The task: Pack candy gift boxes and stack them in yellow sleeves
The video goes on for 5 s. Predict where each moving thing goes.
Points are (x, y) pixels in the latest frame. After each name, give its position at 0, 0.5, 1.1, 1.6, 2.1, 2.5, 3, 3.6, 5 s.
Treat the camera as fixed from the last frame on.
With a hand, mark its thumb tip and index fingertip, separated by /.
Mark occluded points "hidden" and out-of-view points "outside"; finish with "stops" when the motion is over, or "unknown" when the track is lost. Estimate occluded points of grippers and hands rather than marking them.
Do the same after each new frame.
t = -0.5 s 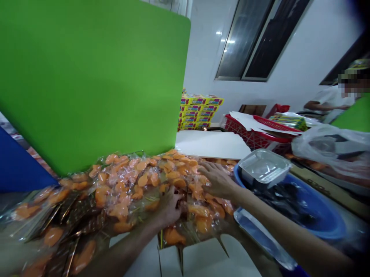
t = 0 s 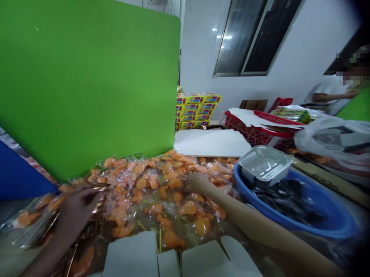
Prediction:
shiny brown sachet: (132, 210) (62, 218) stops
small red and green packet: hidden hidden hidden (155, 162) (143, 163) (141, 172) (154, 183) (59, 237) hidden
right hand: (183, 189)/(189, 182) (196, 176)/(189, 162) (200, 179)/(197, 168) (214, 180)/(211, 176) (191, 187)/(192, 183) (180, 183)/(182, 177) (185, 184)/(188, 184) (190, 178)/(195, 180) unknown

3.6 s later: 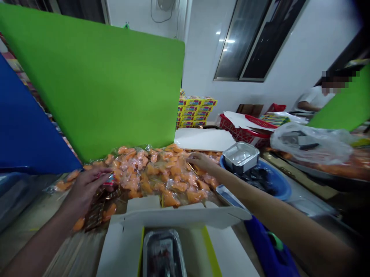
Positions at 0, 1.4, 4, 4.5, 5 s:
orange candy packet with brown sachet: (194, 165) hidden hidden hidden (158, 256)
orange candy in clear wrapper: hidden hidden (214, 183) (217, 177) (279, 209)
left hand: (113, 172)/(113, 170) outside unknown
right hand: (187, 158)/(190, 160) outside (205, 196)/(204, 190) (205, 183)/(206, 183) (252, 210)/(259, 218)

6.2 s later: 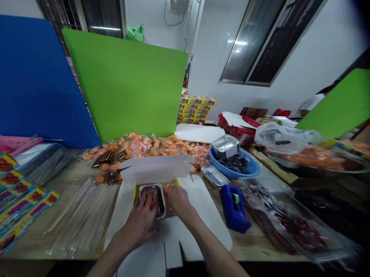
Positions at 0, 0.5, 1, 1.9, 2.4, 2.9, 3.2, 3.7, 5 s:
yellow printed candy gift box: (157, 196) (157, 196) (160, 203) (159, 197) (158, 196) (162, 203) (159, 204) (157, 202) (162, 189)
orange candy packet with brown sachet: (151, 201) (145, 208) (145, 208) (145, 208) (145, 208) hidden hidden hidden hidden
orange candy in clear wrapper: (169, 192) (172, 204) (172, 204) (172, 204) hidden hidden hidden hidden hidden
left hand: (151, 229)/(159, 201) (132, 180)/(123, 174) (138, 216)/(141, 192) (137, 190)/(142, 189) (137, 187)/(142, 185) (138, 216)/(139, 192) (138, 222)/(141, 193) (139, 212)/(144, 192) (148, 189)/(146, 181)
right hand: (169, 197)/(167, 194) (190, 174)/(194, 168) (186, 208)/(181, 191) (187, 197)/(183, 189) (153, 211)/(154, 205) (176, 225)/(168, 220) (201, 219)/(197, 201) (184, 217)/(179, 193) (191, 178)/(193, 175)

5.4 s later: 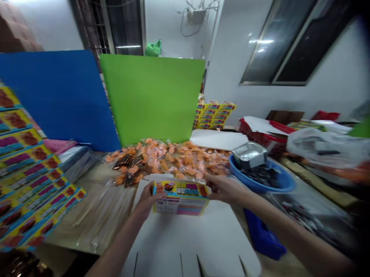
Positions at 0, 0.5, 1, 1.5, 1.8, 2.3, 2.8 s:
yellow printed candy gift box: (180, 197) (179, 197) (179, 198) (178, 197) (180, 198) (184, 194) (190, 195)
left hand: (165, 195)/(164, 184) (155, 182)/(153, 171) (153, 182)/(158, 187) (153, 187)/(157, 189) (159, 199)/(166, 188) (174, 191)/(182, 187) (175, 192)/(192, 189)
right hand: (207, 194)/(208, 190) (202, 199)/(194, 190) (202, 201)/(196, 191) (202, 200)/(192, 183) (199, 201)/(190, 180) (286, 242)/(280, 238) (279, 236)/(274, 238)

